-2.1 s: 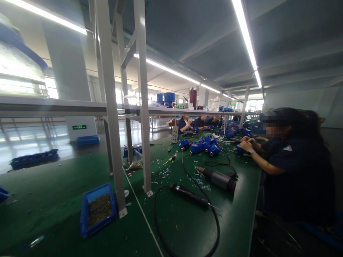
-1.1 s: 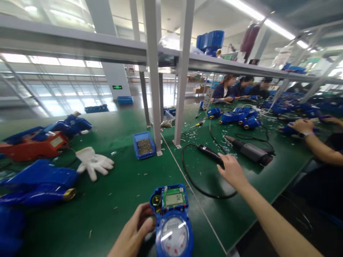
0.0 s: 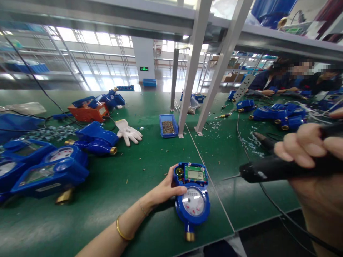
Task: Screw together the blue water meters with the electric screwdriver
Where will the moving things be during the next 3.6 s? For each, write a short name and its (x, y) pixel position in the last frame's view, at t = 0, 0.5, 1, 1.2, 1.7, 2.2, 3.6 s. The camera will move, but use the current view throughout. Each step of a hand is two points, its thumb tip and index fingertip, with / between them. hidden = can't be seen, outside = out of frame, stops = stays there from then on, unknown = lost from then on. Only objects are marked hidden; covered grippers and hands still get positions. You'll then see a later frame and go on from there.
black electric screwdriver: (292, 164) (260, 148) (260, 145) (258, 140) (258, 135) (220, 116) hidden
left hand: (187, 190)/(181, 166) (187, 189)/(183, 168) (187, 189)/(183, 168) (187, 190)/(183, 168) (186, 190)/(182, 168) (185, 191)/(181, 169) (188, 193)/(174, 173)
right hand: (304, 144)/(324, 116) (226, 148)/(236, 134) (223, 148)/(234, 138) (219, 144)/(233, 140) (253, 114)/(271, 96) (193, 120)/(200, 113) unknown

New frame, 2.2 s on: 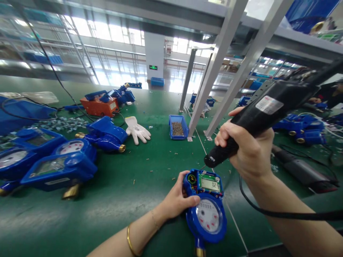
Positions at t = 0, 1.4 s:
left hand: (201, 200)/(192, 174) (202, 202)/(184, 177)

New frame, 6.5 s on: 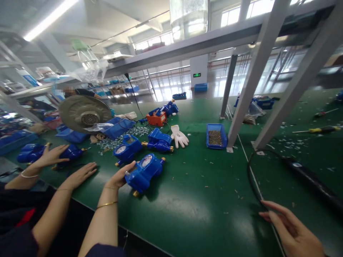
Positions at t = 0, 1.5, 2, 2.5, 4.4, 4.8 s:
black electric screwdriver: (314, 183) (308, 172) outside (271, 149) hidden outside
blue water meter with display cover: (145, 173) (198, 200) (227, 197) (243, 211) (242, 204) (235, 201)
left hand: (139, 161)/(140, 165) (197, 195)/(185, 177) (225, 197)/(216, 174) (240, 211)/(231, 181) (237, 200)/(231, 175) (231, 193)/(224, 183)
right hand: (267, 212)/(263, 203) (308, 179)/(321, 166) outside (265, 133)/(276, 110) unknown

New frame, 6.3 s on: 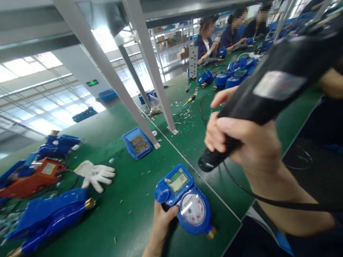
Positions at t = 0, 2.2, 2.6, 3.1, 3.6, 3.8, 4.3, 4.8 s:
black electric screwdriver: (255, 107) (203, 185) (198, 198) (213, 203) outside outside (147, 237) (132, 245)
left hand: (175, 204)/(167, 184) (175, 220)/(168, 184) (182, 212)/(169, 184) (181, 210)/(166, 185) (170, 205)/(168, 182) (170, 204)/(168, 183) (169, 202)/(167, 181) (170, 201)/(167, 182)
right hand: (208, 129)/(211, 111) (175, 184)/(193, 176) (174, 190)/(193, 183) (205, 189)/(214, 151) outside/(158, 239) (135, 250)/(143, 226) (136, 240)/(148, 219) outside/(133, 245)

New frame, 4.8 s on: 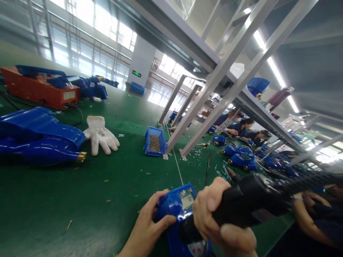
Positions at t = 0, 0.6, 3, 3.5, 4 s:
black electric screwdriver: (233, 208) (235, 230) hidden hidden hidden
blue water meter with display cover: (184, 221) (188, 233) hidden (165, 214) (161, 226)
left hand: (175, 216)/(171, 196) (183, 226)/(173, 204) unknown
right hand: (227, 240)/(216, 214) (216, 218)/(228, 217) unknown

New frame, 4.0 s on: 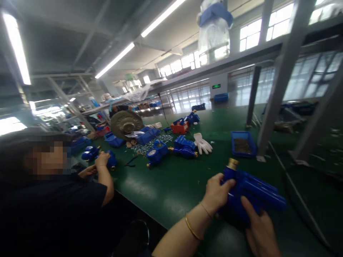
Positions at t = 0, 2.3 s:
left hand: (234, 184)/(233, 185) (258, 184)/(256, 175)

